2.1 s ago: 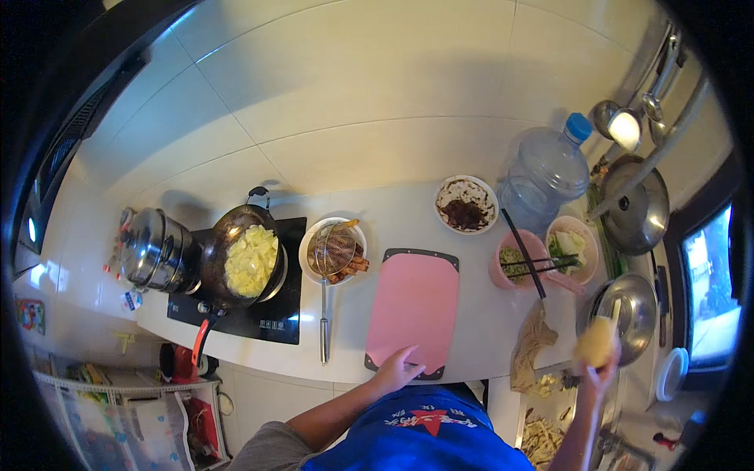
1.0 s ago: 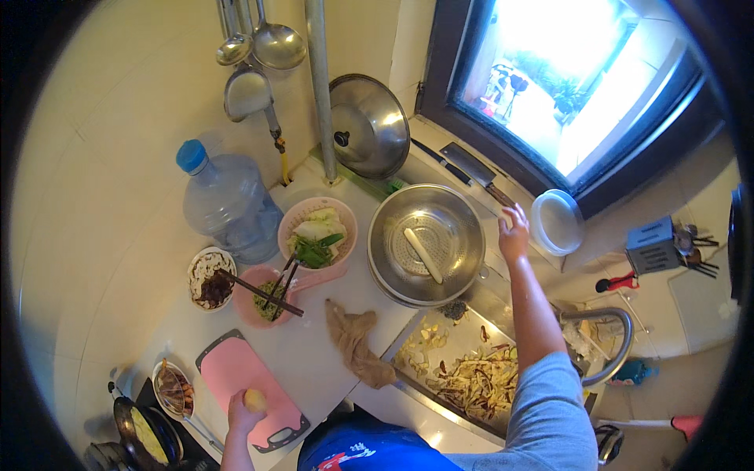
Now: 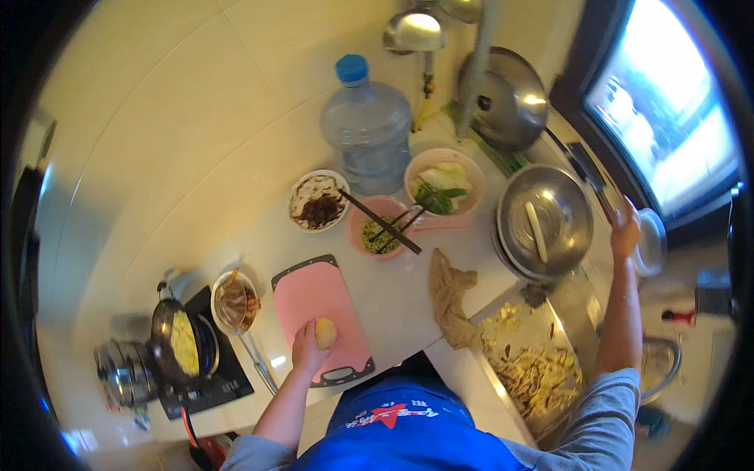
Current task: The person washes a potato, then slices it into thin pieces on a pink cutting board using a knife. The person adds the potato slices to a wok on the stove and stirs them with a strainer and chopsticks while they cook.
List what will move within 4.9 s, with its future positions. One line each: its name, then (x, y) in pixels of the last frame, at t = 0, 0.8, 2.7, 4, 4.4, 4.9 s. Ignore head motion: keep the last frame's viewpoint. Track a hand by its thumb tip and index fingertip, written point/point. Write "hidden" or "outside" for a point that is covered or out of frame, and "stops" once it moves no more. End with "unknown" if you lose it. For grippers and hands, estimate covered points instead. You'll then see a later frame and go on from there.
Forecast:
peeled potato: (324, 333) (294, 306) hidden (313, 341) (313, 341) (321, 336)
cleaver with red-brown handle: hidden (606, 442) (585, 376) (563, 396) (526, 364) (387, 316)
left hand: (329, 350)/(313, 319) (304, 320)/(289, 296) (588, 339)/(585, 338) (507, 367)/(512, 347) (340, 371)/(313, 359) (337, 340)/(315, 322)
right hand: (616, 211)/(625, 197) (557, 458)/(563, 457) (567, 405)/(572, 402) (560, 418)/(556, 424) (533, 393)/(530, 399) (413, 339)/(412, 331)

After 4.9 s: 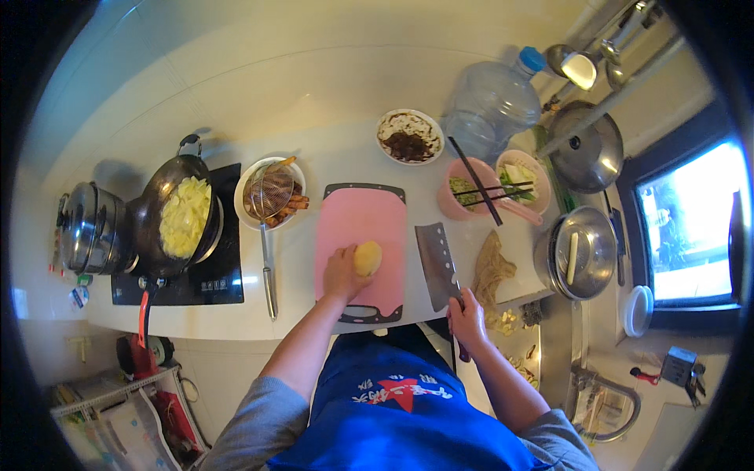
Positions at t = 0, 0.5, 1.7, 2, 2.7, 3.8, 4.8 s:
peeled potato: (366, 259) (345, 268) (346, 258) (347, 257) (338, 269) (337, 259) (349, 271)
cleaver with red-brown handle: (438, 270) (416, 243) (368, 262) (365, 259) (359, 234) (395, 246) (367, 278)
left hand: (369, 272)/(355, 244) (321, 264)/(340, 264) (349, 289)/(328, 258) (352, 289)/(329, 259) (345, 299)/(324, 266) (337, 272)/(330, 257) (345, 276)/(348, 275)
right hand: (453, 301)/(453, 294) (435, 270)/(435, 264) (411, 296)/(406, 283) (403, 289)/(403, 280) (387, 262)/(387, 253) (419, 271)/(422, 265) (409, 305)/(392, 280)

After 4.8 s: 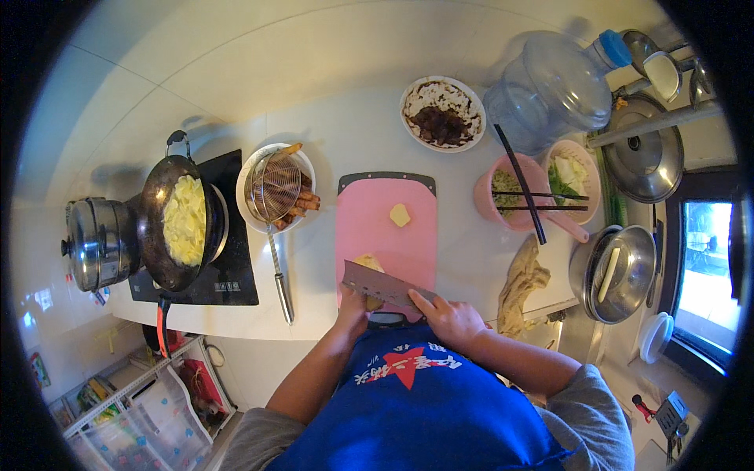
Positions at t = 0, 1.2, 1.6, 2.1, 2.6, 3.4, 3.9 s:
peeled potato: (368, 280) (371, 287) (369, 287) (368, 284) (363, 287) (354, 278) (352, 277)
cleaver with red-brown handle: (388, 287) (365, 264) (373, 272) (384, 288) (379, 285) (346, 254) (344, 246)
left hand: (364, 278)/(368, 273) (375, 283)/(359, 274) (375, 284)/(358, 270) (361, 282)/(359, 274) (354, 281)/(354, 278) (344, 269)/(345, 268) (345, 273)/(342, 268)
right hand: (431, 318)/(414, 291) (409, 299)/(396, 270) (418, 304)/(403, 275) (425, 318)/(411, 289) (420, 314)/(408, 285) (393, 304)/(377, 261) (385, 280)/(372, 255)

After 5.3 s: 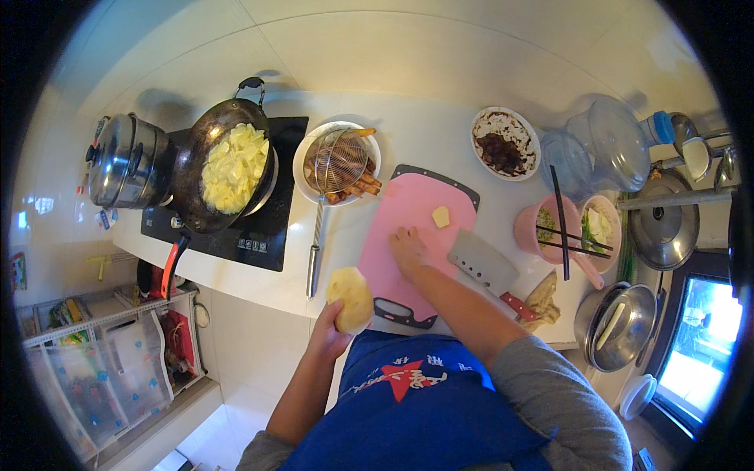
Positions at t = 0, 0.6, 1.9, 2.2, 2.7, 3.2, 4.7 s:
peeled potato: (350, 299) (370, 273) (391, 274) (406, 278) (398, 267) (399, 268) (381, 260)
cleaver with red-brown handle: (484, 265) (484, 265) (483, 264) (478, 274) (437, 271) (427, 275) (437, 244)
left hand: (338, 299)/(354, 287) (357, 265)/(371, 262) (389, 289)/(369, 265) (404, 299)/(390, 263) (397, 285)/(383, 251) (400, 293)/(384, 251) (387, 273)/(368, 243)
right hand: (396, 249)/(394, 241) (505, 369)/(507, 363) (504, 300)/(498, 275) (497, 311)/(498, 292) (464, 321)/(461, 301) (458, 325)/(457, 307) (453, 280)/(456, 271)

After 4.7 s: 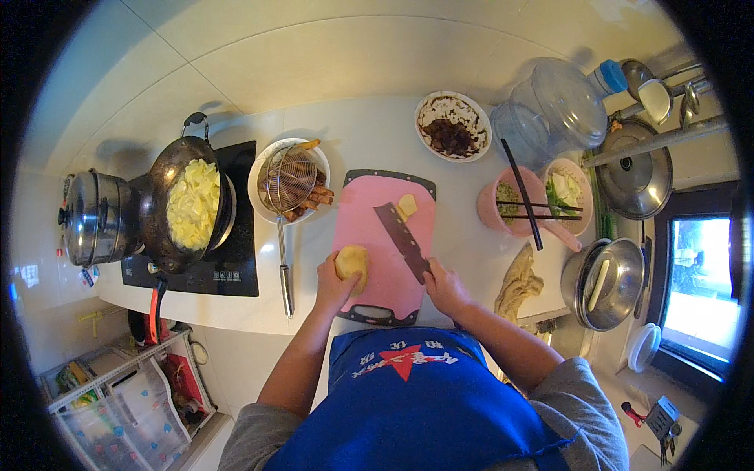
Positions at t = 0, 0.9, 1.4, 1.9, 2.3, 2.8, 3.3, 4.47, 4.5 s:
peeled potato: (352, 266) (366, 262) (368, 263) (369, 261) (370, 261) (372, 258) stops
cleaver with red-brown handle: (402, 240) (406, 257) (377, 264) (378, 252) (377, 248) (377, 244) (387, 249) (383, 258) (383, 257)
left hand: (360, 277)/(337, 251) (363, 265)/(340, 249) (365, 272)/(350, 255) (365, 267)/(351, 248) (365, 268)/(353, 248) (366, 263)/(353, 244) (339, 271)/(329, 261) (347, 275)/(329, 261) (345, 274)/(326, 259)
right hand: (425, 273)/(427, 263) (434, 293)/(433, 280) (420, 300)/(414, 284) (413, 284)/(417, 275) (411, 278)/(417, 267) (409, 272)/(414, 262) (429, 291)/(428, 280) (423, 292)/(417, 277) (423, 290)/(417, 276)

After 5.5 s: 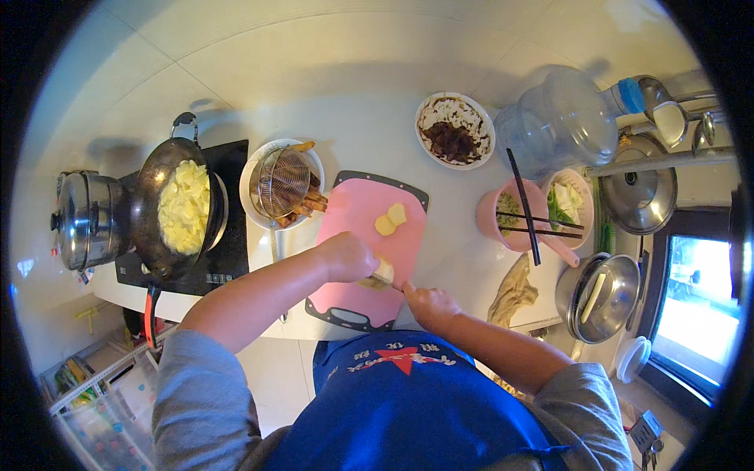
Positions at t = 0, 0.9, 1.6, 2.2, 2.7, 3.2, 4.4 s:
peeled potato: (376, 271) (373, 258) (372, 258) (365, 272) (334, 275) (354, 267) (352, 265)
cleaver with red-brown handle: (379, 278) (368, 253) (371, 246) (398, 264) (426, 238) (424, 257) (361, 271)
left hand: (364, 270)/(357, 267) (377, 283)/(365, 258) (382, 281)/(365, 252) (378, 287)/(358, 245) (352, 295)/(328, 252) (360, 283)/(347, 251) (352, 282)/(348, 275)
right hand: (413, 300)/(408, 290) (398, 280)/(399, 272) (402, 275)/(403, 267) (424, 307)/(425, 303) (459, 287)/(461, 281) (449, 300)/(452, 292) (413, 302)/(404, 286)

